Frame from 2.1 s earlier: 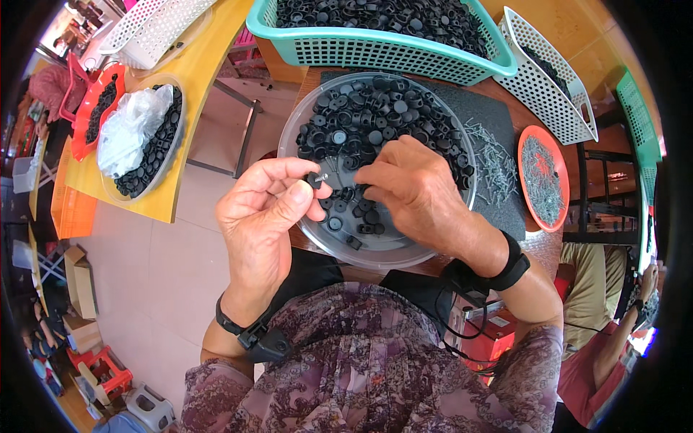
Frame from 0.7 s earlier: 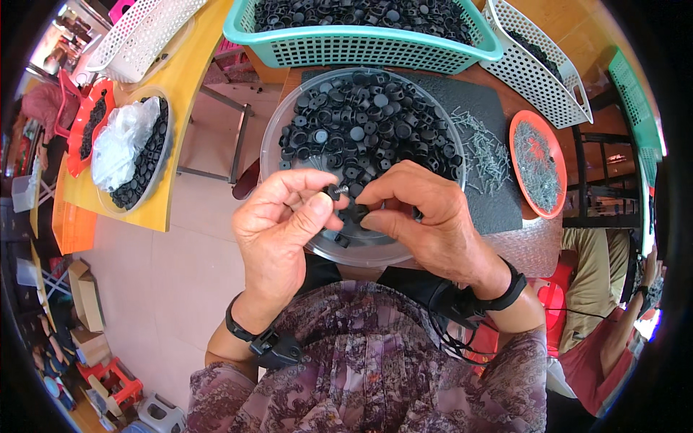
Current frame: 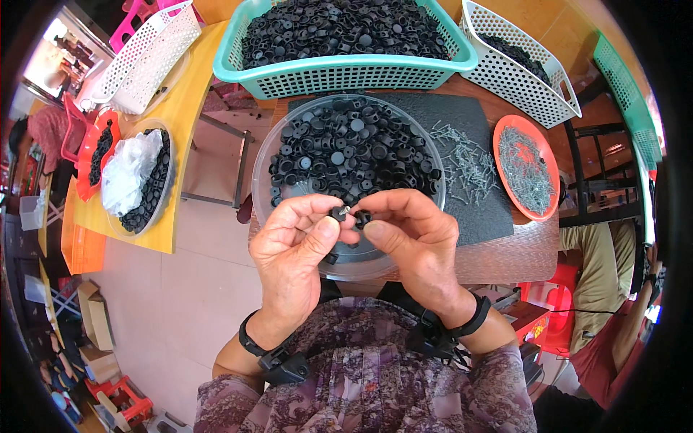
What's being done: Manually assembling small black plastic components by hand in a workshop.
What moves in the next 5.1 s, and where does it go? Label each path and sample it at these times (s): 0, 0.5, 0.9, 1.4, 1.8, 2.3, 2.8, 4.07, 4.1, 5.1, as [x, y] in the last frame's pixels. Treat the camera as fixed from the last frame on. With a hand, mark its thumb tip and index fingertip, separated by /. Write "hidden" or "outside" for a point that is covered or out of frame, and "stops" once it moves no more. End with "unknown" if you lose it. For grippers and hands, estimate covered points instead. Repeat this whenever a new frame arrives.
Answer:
small black plastic plunger with spring: [339, 213] [350, 223] [351, 221] [357, 223] [357, 221] [362, 222] [361, 224] [359, 233] [356, 234] hidden
black plastic cylindrical housing: [362, 219] [366, 215] [364, 214] [366, 217] [366, 219] [369, 221] [366, 225] [364, 233] [362, 234] hidden
left hand: [334, 221]/[336, 204] [351, 234]/[340, 211] [353, 233]/[341, 214] [360, 231]/[350, 215] [363, 233]/[351, 211] [369, 238]/[357, 210] [369, 240]/[355, 213] [367, 244]/[350, 231] [365, 245]/[349, 232] [256, 60]/[270, 65]
right hand: [367, 228]/[367, 206] [377, 220]/[369, 195] [375, 218]/[370, 195] [374, 222]/[372, 198] [376, 222]/[374, 200] [378, 226]/[378, 203] [375, 232]/[375, 212] [362, 250]/[369, 225] [359, 252]/[368, 226] [532, 71]/[534, 63]

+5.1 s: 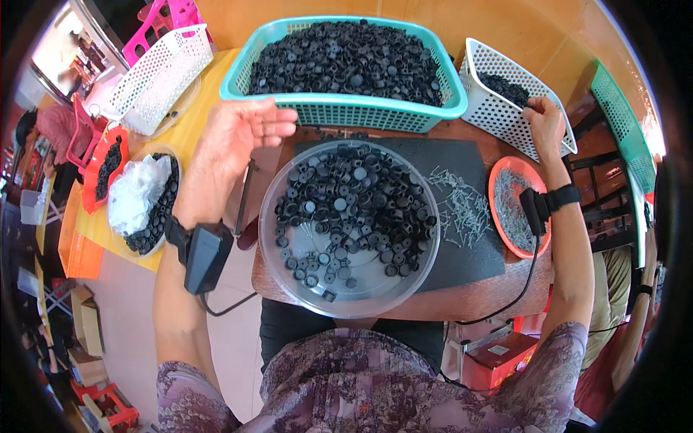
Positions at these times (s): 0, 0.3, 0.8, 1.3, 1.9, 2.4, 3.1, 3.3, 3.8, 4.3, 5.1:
small round black plastic plunger: hidden hidden hidden hidden [340, 277] [348, 283] [300, 261] [296, 259] [303, 264] [285, 258] [273, 254]
left hand: [266, 101]/[280, 106] [263, 78]/[280, 87] [267, 130]/[281, 125] [318, 286]/[322, 274] [331, 285]/[337, 275] [349, 293]/[347, 271] [305, 267]/[296, 250] [301, 266]/[292, 249] [307, 271]/[299, 253] [290, 266]/[275, 246] [273, 261]/[261, 247]
right hand: [529, 110]/[531, 101] [530, 95]/[522, 86] [487, 168]/[482, 153] [402, 268]/[399, 260] [368, 286]/[369, 275] [357, 282]/[363, 272] [366, 270]/[362, 263] [365, 271]/[361, 261] [383, 199]/[385, 198] [370, 137]/[380, 138] [322, 238]/[321, 228]

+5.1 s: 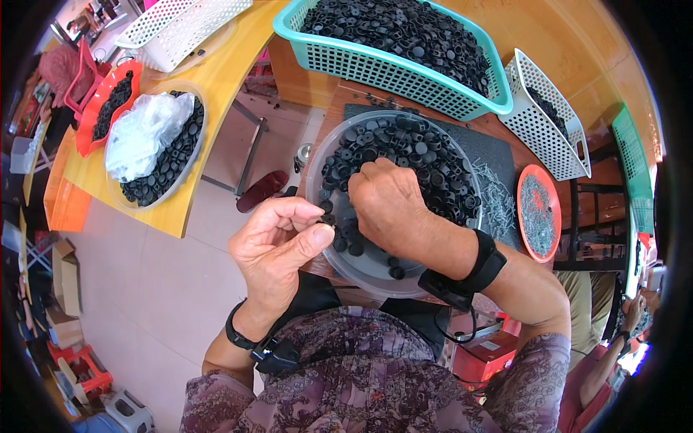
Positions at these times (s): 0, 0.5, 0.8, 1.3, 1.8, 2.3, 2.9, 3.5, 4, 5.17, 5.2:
small round black plastic plunger: [327, 220] [327, 221] [326, 219] [321, 220] [336, 233] [393, 247] [406, 250] [420, 253] [418, 253] [430, 262] [431, 260]
left hand: [328, 229]/[311, 210] [327, 229]/[310, 211] [326, 229]/[312, 210] [323, 228]/[308, 211] [337, 238]/[321, 219] [395, 254]/[380, 229] [409, 257]/[395, 234] [423, 257]/[415, 241] [420, 257]/[413, 239] [426, 263]/[426, 248] [425, 262]/[425, 248]
right hand: [362, 209]/[362, 198] [363, 218]/[361, 204] [360, 214]/[358, 202] [363, 208]/[367, 198] [508, 227]/[509, 229] [497, 249]/[498, 246] [484, 246]/[487, 245] [484, 239]/[487, 242] [480, 248]/[485, 249] [478, 264]/[477, 248] [472, 267]/[470, 253]

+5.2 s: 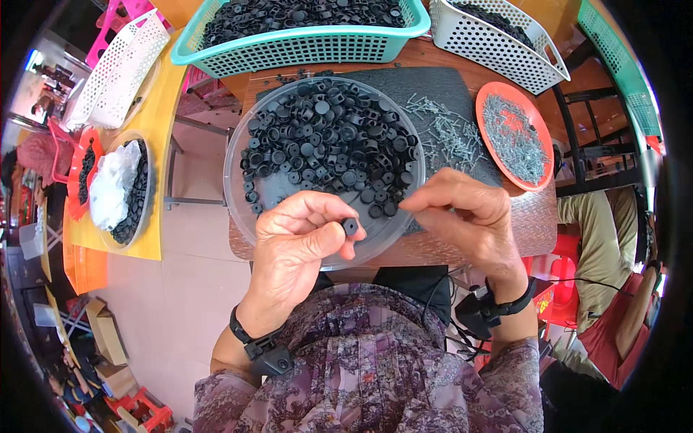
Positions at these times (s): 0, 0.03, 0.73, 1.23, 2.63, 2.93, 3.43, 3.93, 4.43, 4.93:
small round black plastic plunger: [350, 226] [351, 224] [352, 219] [351, 220] [295, 220] [299, 212] [304, 207] [330, 210] stops
small metal spring: hidden hidden [368, 220] [362, 220] [307, 220] [312, 211] [315, 205] [341, 210] hidden hidden
black plastic cylindrical housing: hidden hidden hidden hidden [337, 232] [326, 199] [328, 212] [356, 205] [349, 205] [348, 205]
left hand: [340, 230]/[345, 212] [339, 229]/[346, 212] [334, 210]/[347, 203] [347, 227]/[348, 205] [290, 228]/[290, 208] [294, 221]/[295, 201] [293, 214]/[299, 194] [330, 225]/[324, 199] [336, 221]/[325, 199] [334, 220]/[325, 202]
right hand: [427, 215]/[417, 197] [419, 220]/[407, 205] [371, 231]/[373, 213] [371, 226]/[372, 213] [348, 236]/[359, 228] [335, 210]/[333, 186] [338, 226]/[334, 197] [365, 214]/[356, 182] [360, 213]/[350, 186] [357, 212]/[351, 184]

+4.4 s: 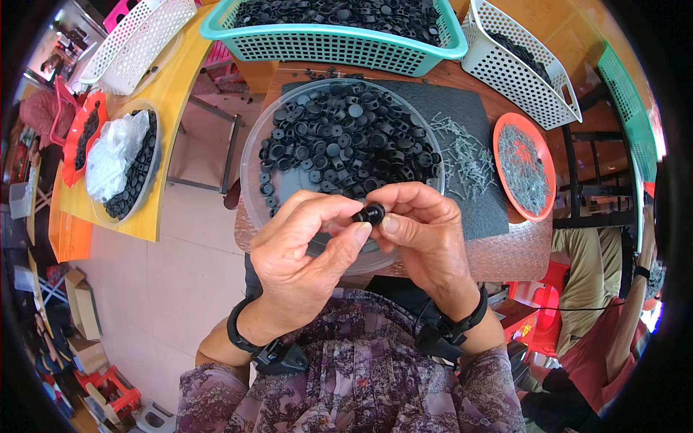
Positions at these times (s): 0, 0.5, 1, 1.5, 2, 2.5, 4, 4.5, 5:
left hand: [361, 227]/[355, 204] [359, 225]/[355, 207] [362, 229]/[354, 210] [370, 238]/[357, 203] [368, 239]/[363, 203] [371, 240]/[364, 205] [362, 227]/[349, 208] stops
right hand: [384, 222]/[377, 194] [380, 221]/[377, 192] [378, 220]/[376, 193] [377, 220]/[374, 199] [375, 219]/[375, 204] [379, 218]/[376, 204] [377, 206]/[374, 195] [375, 206]/[372, 195] [373, 211]/[372, 197]

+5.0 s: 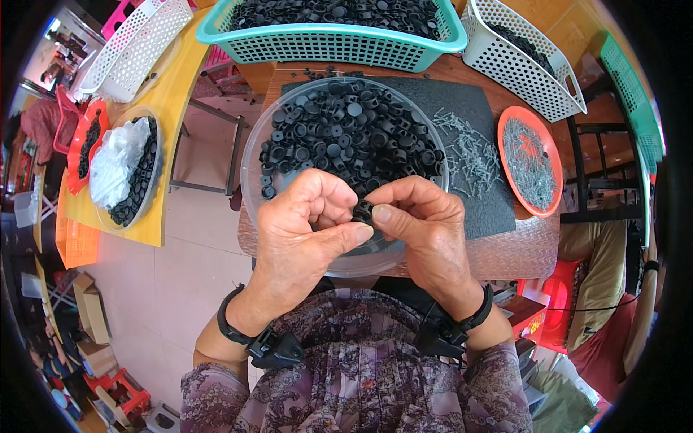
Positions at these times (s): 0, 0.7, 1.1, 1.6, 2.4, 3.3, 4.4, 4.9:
small round black plastic plunger: [360, 212] [361, 210] [364, 212] [371, 212] [377, 208] hidden hidden hidden
black plastic cylindrical housing: [365, 210] [367, 210] [370, 211] [376, 212] [381, 210] hidden hidden hidden
left hand: [370, 228]/[353, 203] [367, 225]/[363, 196] [374, 230]/[367, 204] [383, 230]/[365, 203] [385, 222]/[370, 204] [321, 228]/[327, 210] [328, 219]/[327, 204] [328, 212]/[319, 179]
right hand: [376, 212]/[374, 198] [380, 210]/[375, 196] [379, 210]/[377, 200] [383, 211]/[385, 203] [381, 220]/[386, 208] [491, 119]/[486, 109] [367, 220]/[365, 208] [349, 227]/[349, 215]

